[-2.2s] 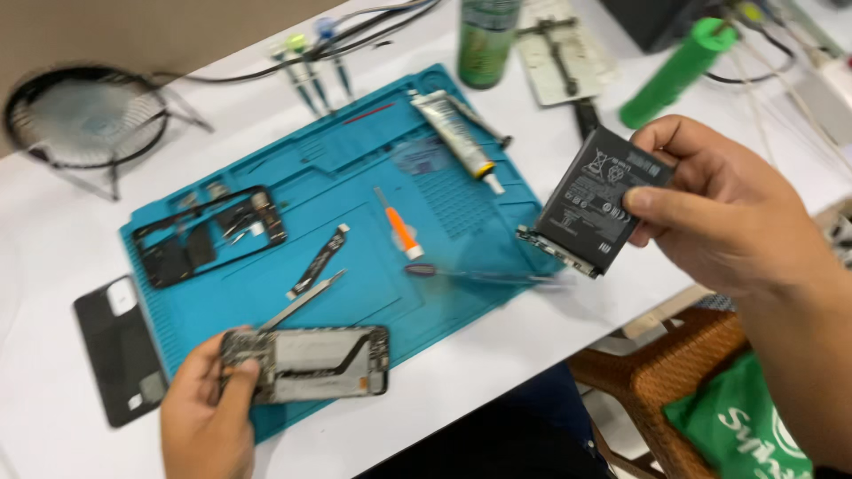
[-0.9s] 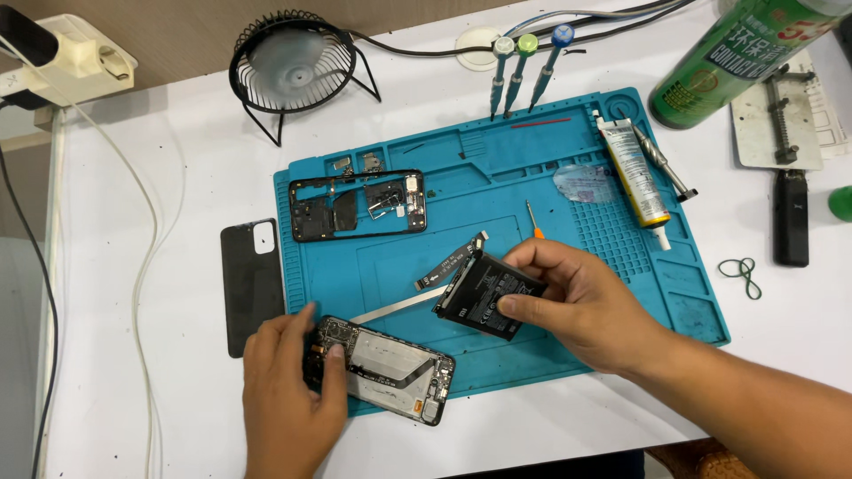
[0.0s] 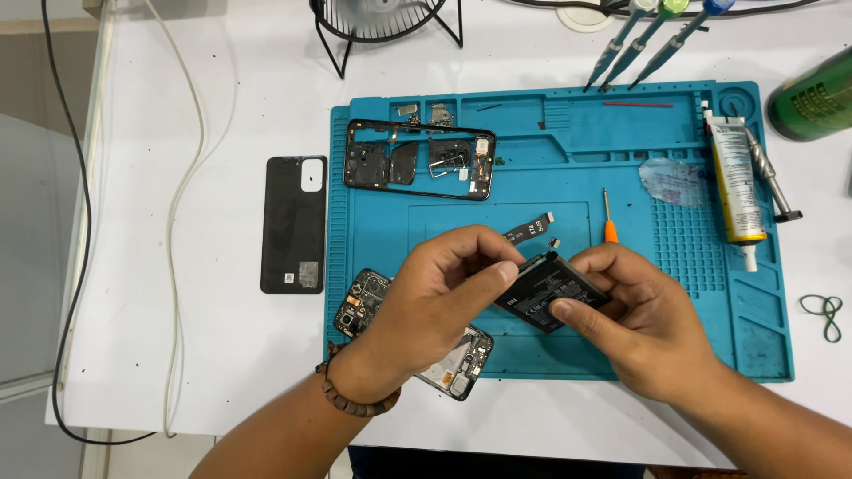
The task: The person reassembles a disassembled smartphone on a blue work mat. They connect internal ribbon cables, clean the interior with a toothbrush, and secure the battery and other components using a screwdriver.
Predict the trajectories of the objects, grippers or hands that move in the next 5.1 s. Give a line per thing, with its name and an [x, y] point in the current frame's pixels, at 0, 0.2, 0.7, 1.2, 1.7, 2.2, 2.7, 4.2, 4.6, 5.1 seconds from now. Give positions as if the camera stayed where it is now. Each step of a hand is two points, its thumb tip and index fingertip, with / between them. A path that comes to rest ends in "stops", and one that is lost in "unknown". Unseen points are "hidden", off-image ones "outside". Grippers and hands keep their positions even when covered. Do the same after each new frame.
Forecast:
opened phone body with circuit boards: [413, 335] [413, 335] [413, 335] [413, 335] [413, 335] [413, 335] [407, 337] [510, 283] [509, 284] [513, 291]
black phone battery: [550, 293] [549, 295] [549, 299] [550, 303] [546, 314] [554, 294] [554, 297] [543, 294] [537, 297] [537, 304]
left hand: [513, 265]/[522, 273] [514, 269]/[519, 278] [508, 272]/[512, 282] [498, 290]/[498, 293] [486, 303]/[487, 304] [456, 268]/[467, 204] [371, 324]/[333, 281] [480, 279]/[460, 228] [481, 284]/[465, 217] [496, 294]/[472, 212]
right hand: [560, 305]/[562, 286] [559, 306]/[562, 290] [556, 315]/[557, 295] [556, 319]/[560, 295] [551, 333]/[555, 299] [565, 309]/[572, 273] [567, 297]/[570, 267] [527, 339]/[557, 252] [521, 337]/[549, 249] [517, 356]/[547, 259]

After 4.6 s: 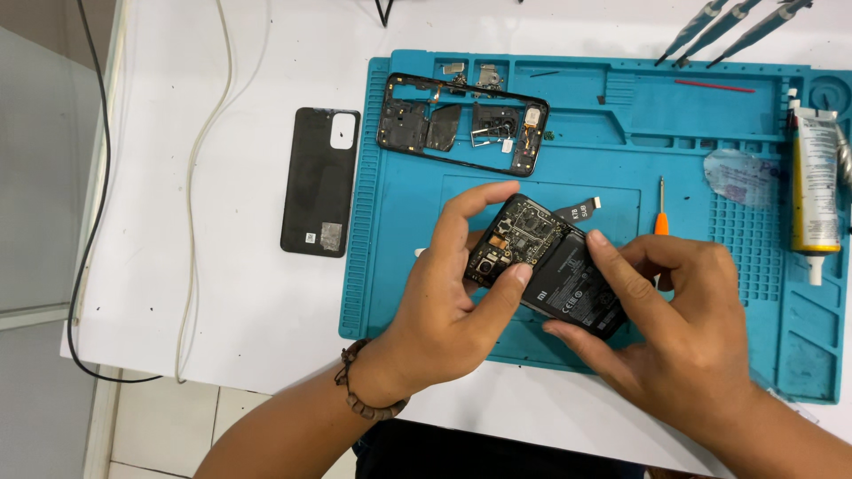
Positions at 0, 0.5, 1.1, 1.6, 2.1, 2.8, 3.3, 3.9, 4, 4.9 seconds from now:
opened phone body with circuit boards: [551, 270] [555, 278] [557, 272] [607, 274] [597, 292] [607, 302] [550, 234] [476, 174] [477, 190] [510, 207]
black phone battery: [576, 286] [582, 294] [582, 292] [617, 312] [604, 325] [603, 327] [560, 269] [491, 204] [494, 215] [534, 229]
black ribbon flex cable: [575, 212] [575, 212] [575, 212] [575, 212] [575, 212] [575, 212] [575, 212] [567, 217] [570, 222] [618, 173]
left hand: [526, 267]/[515, 191] [541, 279]/[522, 187] [540, 275]/[493, 156] [618, 288]/[578, 163] [591, 313]/[579, 219] [594, 333]/[590, 257] [545, 255]/[485, 144] [462, 178]/[444, 129] [467, 184]/[446, 124] [495, 207]/[475, 154]
right hand: [552, 326]/[598, 236] [547, 346]/[596, 247] [618, 298]/[600, 300] [691, 271]/[645, 238] [639, 292]/[628, 271] [643, 296]/[629, 281] [693, 258]/[707, 191] [577, 232]/[574, 206] [579, 222]/[585, 214] [625, 209]/[647, 177]

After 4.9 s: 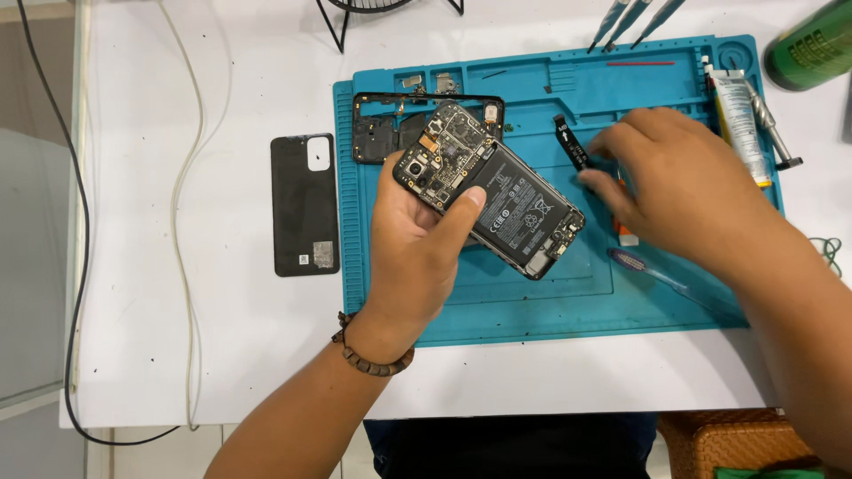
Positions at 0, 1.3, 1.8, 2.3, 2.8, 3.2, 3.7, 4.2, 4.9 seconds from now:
opened phone body with circuit boards: [489, 190] [555, 295] [564, 275] [560, 272] [553, 276] [564, 287] [565, 287] [552, 306] [551, 305]
black phone battery: [513, 208] [566, 290] [570, 275] [565, 272] [560, 275] [568, 284] [569, 285] [553, 311] [551, 309]
left hand: [475, 193]/[448, 151] [566, 265]/[561, 243] [565, 270]/[563, 243] [563, 276]/[561, 244] [559, 269]/[558, 240] [564, 263]/[563, 245] [562, 266]/[562, 220] [537, 265]/[530, 269] [533, 268]/[549, 266]
right hand: [588, 181]/[600, 151] [605, 240]/[581, 196] [588, 234]/[590, 220] [580, 238]/[593, 227] [575, 240]/[582, 219] [587, 243]/[586, 218] [587, 241]/[584, 219] [567, 280]/[552, 234] [562, 283]/[546, 242]

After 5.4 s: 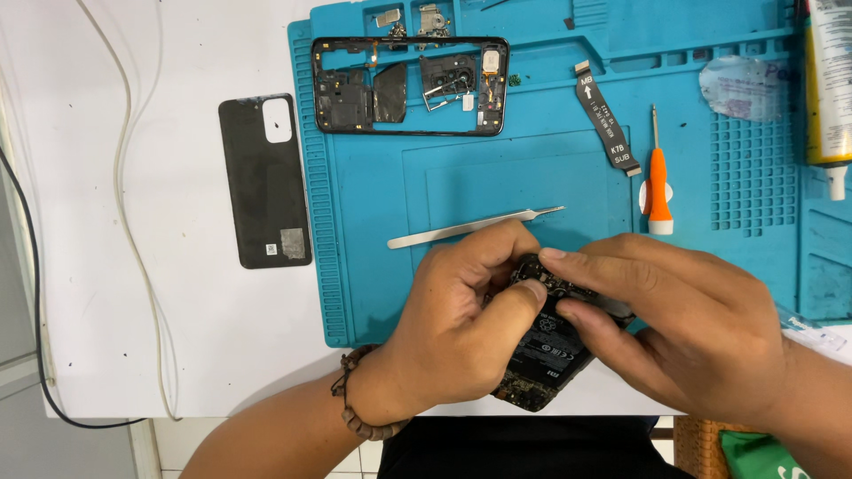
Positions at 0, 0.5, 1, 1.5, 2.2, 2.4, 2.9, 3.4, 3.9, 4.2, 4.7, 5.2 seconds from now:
opened phone body with circuit boards: [550, 333] [554, 329] [553, 279] [557, 287] [573, 316] [571, 320] [561, 321] [560, 313] [558, 315] [561, 314] stops
black phone battery: [550, 341] [555, 334] [568, 272] [572, 281] [579, 322] [578, 325] [569, 323] [568, 313] stops
left hand: [536, 282]/[529, 298] [539, 275]/[547, 277] [524, 243]/[541, 201] [528, 253]/[556, 214] [560, 290]/[552, 249] [562, 288]/[553, 243] [556, 281]/[549, 239] [557, 274]/[555, 230] [558, 277]/[564, 213] stops
right hand: [563, 307]/[554, 258] [578, 284]/[563, 237] [645, 215]/[603, 176] [640, 216]/[614, 187] [611, 282]/[629, 256] [609, 275]/[628, 252] [614, 271]/[606, 257] [599, 264]/[612, 236] [597, 271]/[606, 242] [599, 272]/[611, 252] [602, 272]/[614, 254] [601, 274]/[613, 262]

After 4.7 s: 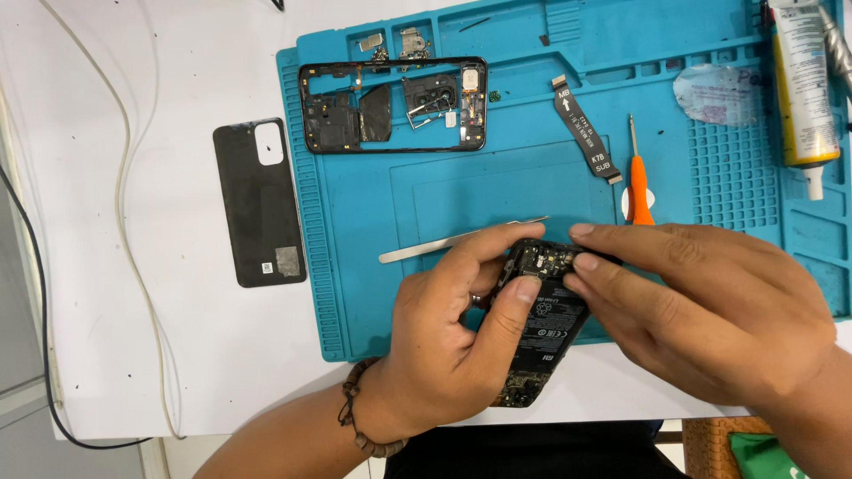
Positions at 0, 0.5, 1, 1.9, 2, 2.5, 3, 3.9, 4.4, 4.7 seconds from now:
left hand: [527, 282]/[536, 226] [529, 283]/[537, 229] [534, 291]/[541, 233] [535, 288]/[542, 230] [534, 288]/[542, 230] [533, 284]/[537, 229] [530, 283]/[537, 235] [533, 287]/[538, 242] [520, 275]/[536, 244] [518, 268]/[525, 257]
right hand: [576, 280]/[586, 264] [574, 283]/[585, 271] [578, 289]/[598, 273] [578, 287]/[590, 267] [576, 288]/[586, 265] [577, 280]/[582, 266] [571, 280]/[581, 260] [571, 280]/[581, 263] [584, 306]/[567, 272] [578, 316]/[554, 276]

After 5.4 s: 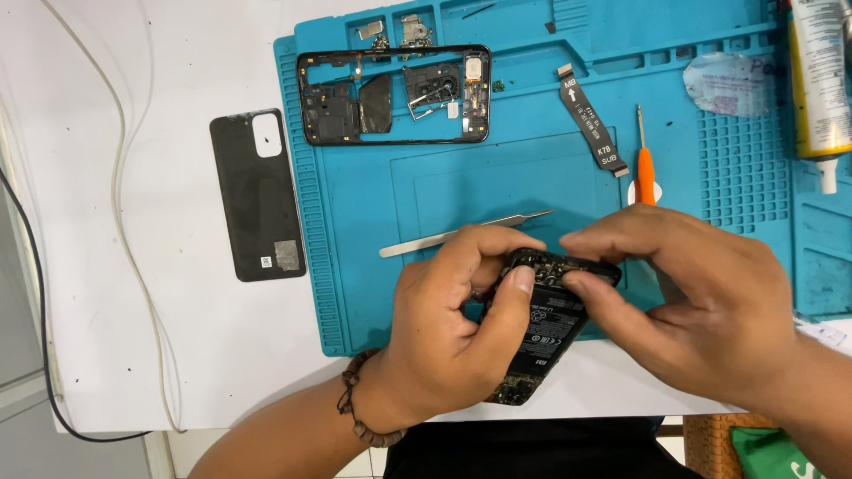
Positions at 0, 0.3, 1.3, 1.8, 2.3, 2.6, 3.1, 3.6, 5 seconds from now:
left hand: [523, 270]/[535, 249] [528, 271]/[539, 252] [519, 260]/[534, 249] [522, 274]/[538, 247] [524, 286]/[539, 254] [517, 264]/[542, 245] [514, 255]/[541, 236] [525, 291]/[545, 253] [545, 270]/[548, 257]
right hand: [573, 284]/[576, 242] [572, 277]/[559, 246] [583, 279]/[558, 239] [587, 278]/[565, 249] [592, 283]/[568, 264] [612, 280]/[562, 256] [609, 270]/[558, 245] [591, 287]/[571, 265] outside

